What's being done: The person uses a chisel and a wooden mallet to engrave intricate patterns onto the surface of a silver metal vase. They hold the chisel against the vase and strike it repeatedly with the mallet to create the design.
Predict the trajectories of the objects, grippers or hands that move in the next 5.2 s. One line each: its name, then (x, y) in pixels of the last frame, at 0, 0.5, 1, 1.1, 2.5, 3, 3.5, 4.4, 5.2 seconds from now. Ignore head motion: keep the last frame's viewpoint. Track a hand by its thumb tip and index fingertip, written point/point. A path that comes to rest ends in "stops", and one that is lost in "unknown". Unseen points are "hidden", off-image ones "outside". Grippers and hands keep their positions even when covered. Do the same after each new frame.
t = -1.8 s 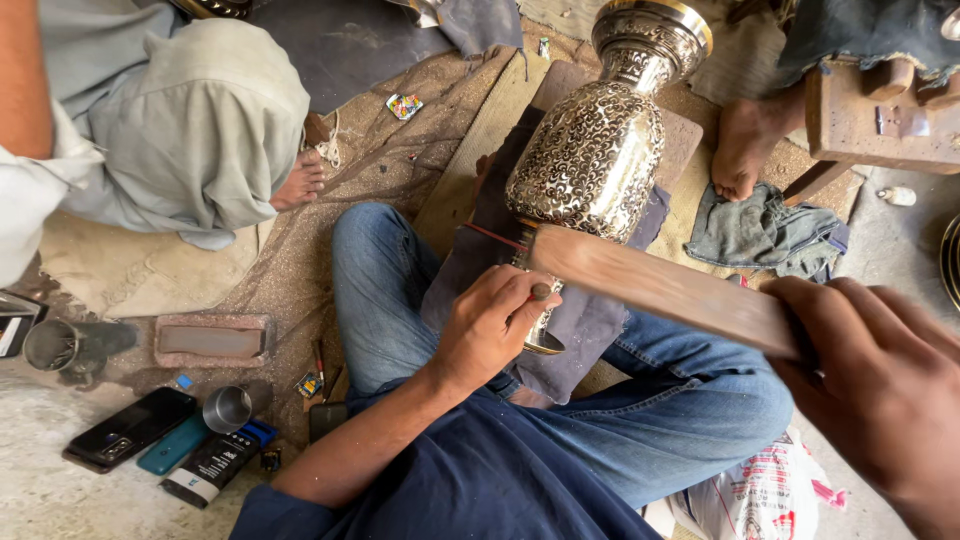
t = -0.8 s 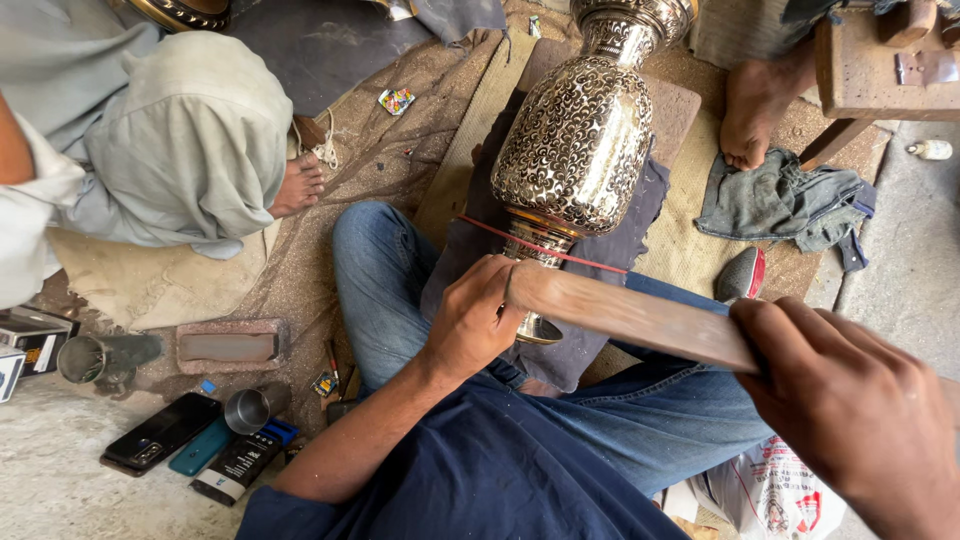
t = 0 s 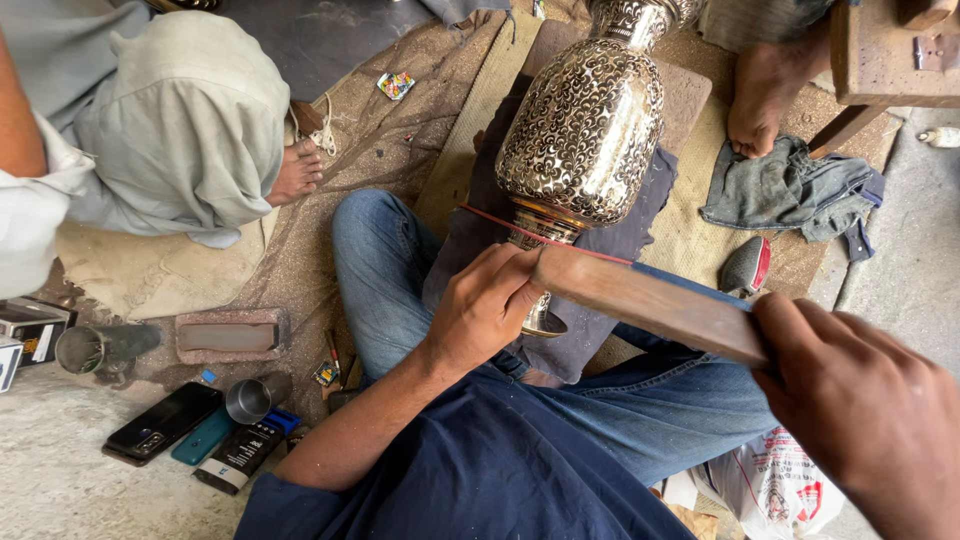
wooden mallet stick: (708, 326) (710, 322) (761, 331) (843, 312) (719, 208) (760, 277) (765, 321) (817, 295) (760, 311)
small metal chisel: hidden (534, 278) (541, 269) (541, 267) hidden (619, 1) (542, 228) (581, 242) (586, 238)
right hand: (748, 359)/(775, 333) (756, 351)/(775, 328) (744, 343)/(764, 315) (724, 343)/(745, 315) (660, 233)/(659, 219) (710, 275)/(703, 269) (675, 319)/(695, 303) (749, 346)/(796, 306) (739, 357)/(764, 320)

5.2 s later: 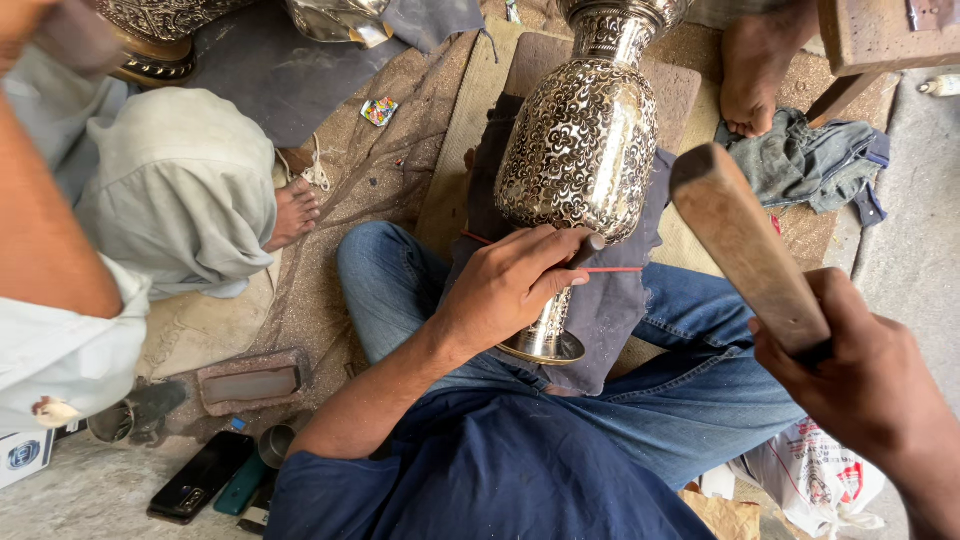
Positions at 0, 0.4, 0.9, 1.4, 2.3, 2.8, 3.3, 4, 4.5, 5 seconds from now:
wooden mallet stick: (777, 293) (744, 283) (746, 265) (763, 233) (744, 227) (733, 256) (746, 245) (734, 264) (881, 224) (761, 233)
small metal chisel: (585, 249) (589, 246) (594, 250) (549, 243) (553, 237) (554, 243) (560, 239) (559, 247) (569, 251) (571, 257)
left hand: (586, 278)/(584, 238) (586, 278)/(583, 236) (591, 281)/(591, 236) (560, 271)/(558, 239) (561, 269)/(559, 230) (564, 271)/(560, 234) (566, 271)/(563, 230) (566, 278)/(563, 247) (575, 284)/(569, 245) (575, 286)/(571, 250)
right hand: (760, 343)/(782, 301) (748, 328)/(774, 295) (718, 304)/(744, 254) (762, 277)/(796, 227) (753, 280)/(772, 251) (769, 289)/(788, 258) (780, 285)/(789, 247) (741, 284)/(762, 255) (730, 281)/(752, 243) (724, 301)/(752, 260)

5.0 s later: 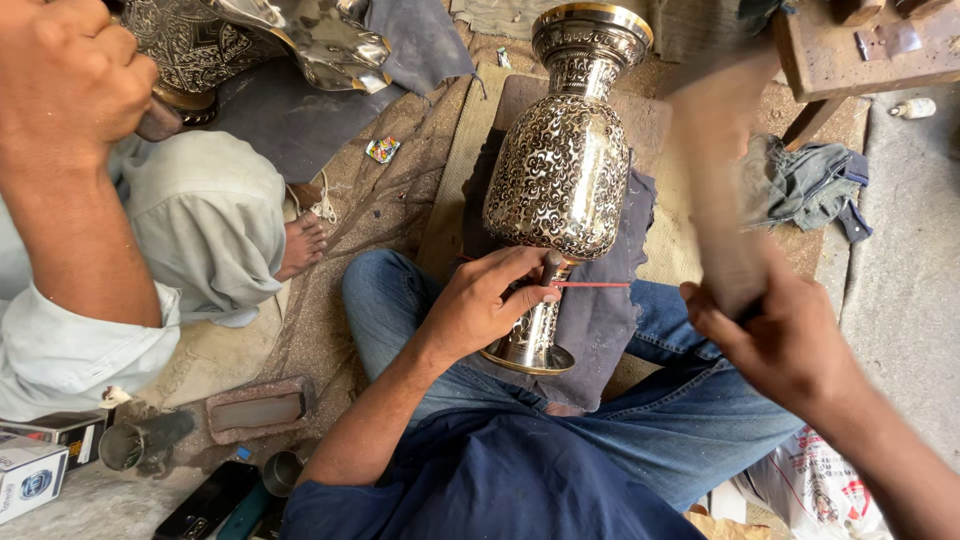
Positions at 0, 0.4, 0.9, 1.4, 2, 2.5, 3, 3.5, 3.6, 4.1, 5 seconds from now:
wooden mallet stick: (726, 240) (716, 276) (708, 297) (722, 300) (766, 260) (690, 302) (786, 382) (709, 390) (735, 425) (703, 406) (660, 404)
small metal chisel: (550, 270) (552, 270) (555, 271) (555, 273) (554, 270) (559, 283) (602, 294) (617, 303) stops
left hand: (555, 297)/(550, 263) (555, 295)/(552, 264) (556, 296)/(554, 266) (557, 296)/(551, 272) (556, 295)/(556, 260) (559, 306)/(564, 270) (588, 315)/(614, 282) (590, 324)/(631, 293) (590, 327)/(632, 295) stops
right hand: (698, 306)/(720, 266) (715, 320)/(734, 289) (742, 335)/(760, 303) (737, 333)/(758, 300) (720, 321)/(735, 279) (694, 336)/(714, 297) (658, 368)/(688, 354) (673, 425)/(701, 396) (664, 432)/(690, 407) (645, 432)/(669, 409) (644, 436)/(664, 411)

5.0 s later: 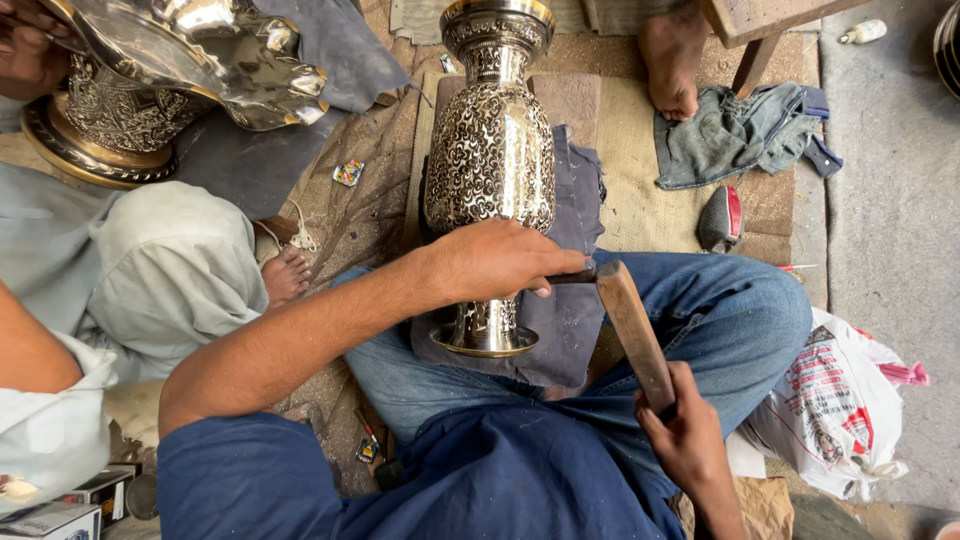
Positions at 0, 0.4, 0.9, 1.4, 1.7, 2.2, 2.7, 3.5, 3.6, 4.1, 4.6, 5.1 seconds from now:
wooden mallet stick: (648, 364) (646, 364) (668, 363) (645, 352) (687, 351) (689, 359) (697, 358) (675, 365) (643, 365) (668, 364) (693, 359) (683, 326)
small metal chisel: (569, 276) (567, 281) (564, 283) (557, 276) (553, 278) (556, 279) (558, 279) (558, 285) (556, 284) (555, 291) (549, 285) (540, 285)
left hand: (547, 297)/(587, 265) (546, 301)/(587, 269) (545, 301)/(587, 268) (539, 299)/(574, 262) (536, 300)/(560, 264) (539, 302)/(561, 264) (542, 301)/(567, 263) (539, 305)/(569, 271) (539, 306)/(569, 272) (538, 309)/(568, 279) (533, 308)/(559, 274) (529, 307)/(551, 273)
right hand: (637, 399)/(653, 371) (640, 402)/(655, 373) (645, 389)/(664, 368) (640, 391)/(655, 364) (661, 381)/(684, 352) (639, 387)/(659, 355) (645, 393)/(666, 365) (646, 391)/(667, 364) (644, 392)/(664, 364) (649, 395)/(668, 367) (645, 374)/(670, 344) (672, 366)/(696, 333)

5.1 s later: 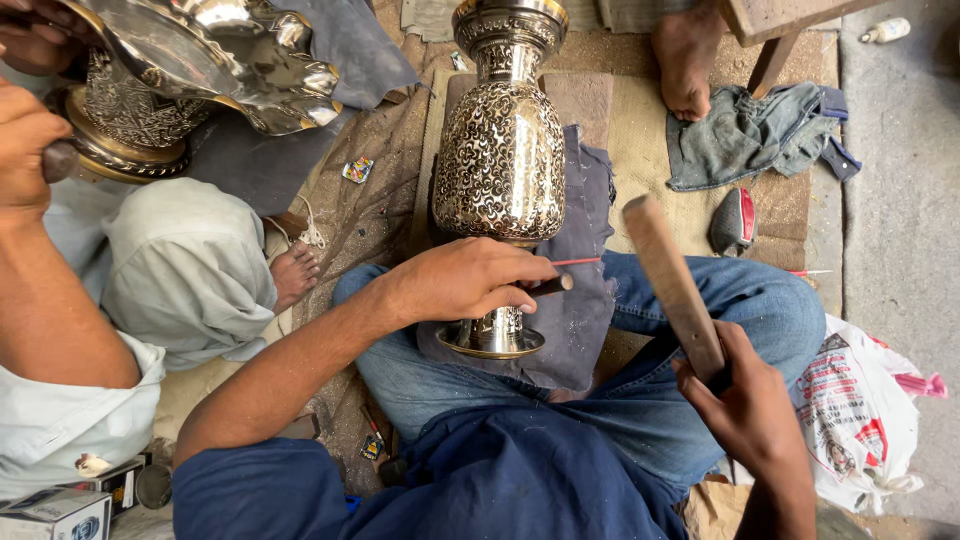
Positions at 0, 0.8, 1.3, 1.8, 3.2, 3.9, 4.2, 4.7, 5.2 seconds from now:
wooden mallet stick: (693, 330) (679, 339) (658, 348) (693, 340) (672, 337) (691, 350) (705, 352) (665, 357) (699, 354)
small metal chisel: (547, 287) (550, 280) (549, 282) (552, 285) (542, 276) (546, 296) (548, 295) (547, 301) (548, 306)
left hand: (536, 308)/(559, 274) (539, 306)/(560, 271) (536, 303)/(555, 270) (536, 304)/(557, 272) (528, 311)/(546, 281) (530, 320)/(554, 288) (531, 318)/(554, 287) (531, 319)/(557, 291) (532, 325)/(561, 298)
right hand: (681, 370)/(706, 338) (661, 381)/(682, 343) (659, 382)/(680, 351) (663, 385)/(685, 354) (663, 372)/(685, 340) (668, 377)/(690, 357) (669, 375)/(689, 360) (669, 385)/(687, 364) (676, 379)/(701, 364)

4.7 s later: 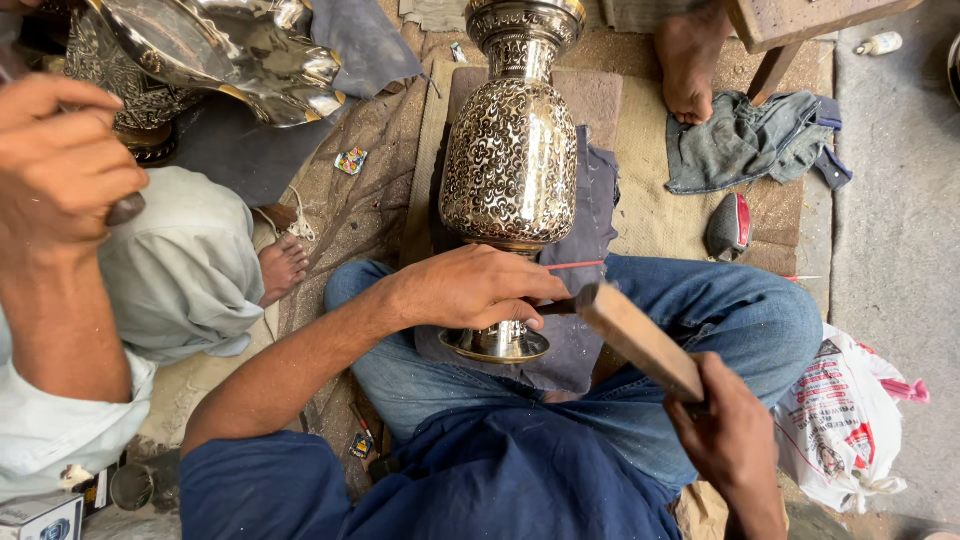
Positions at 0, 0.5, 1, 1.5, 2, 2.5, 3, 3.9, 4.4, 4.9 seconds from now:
wooden mallet stick: (663, 363) (697, 361) (698, 374) (779, 399) (714, 359) (753, 401) (695, 392) (699, 395) (682, 394) (667, 382)
small metal chisel: (555, 307) (557, 313) (555, 320) (555, 318) (550, 321) (548, 324) (550, 326) (550, 331) (546, 336) (542, 338)
left hand: (539, 326)/(565, 298) (541, 332)/(570, 305) (536, 338)/(565, 312) (533, 337)/(562, 312) (529, 343)/(558, 319) (527, 343)/(559, 322) (530, 342)/(561, 319) (528, 342)/(561, 321) (525, 342)/(561, 325) (517, 337)/(547, 324)
right hand: (666, 391)/(685, 371) (674, 385)/(699, 371) (676, 398)/(698, 373) (664, 387)/(691, 373) (700, 394)/(733, 369) (674, 408)/(695, 387) (673, 416)/(701, 397) (668, 415)/(694, 390) (678, 417)/(700, 393) (663, 391)/(685, 361)

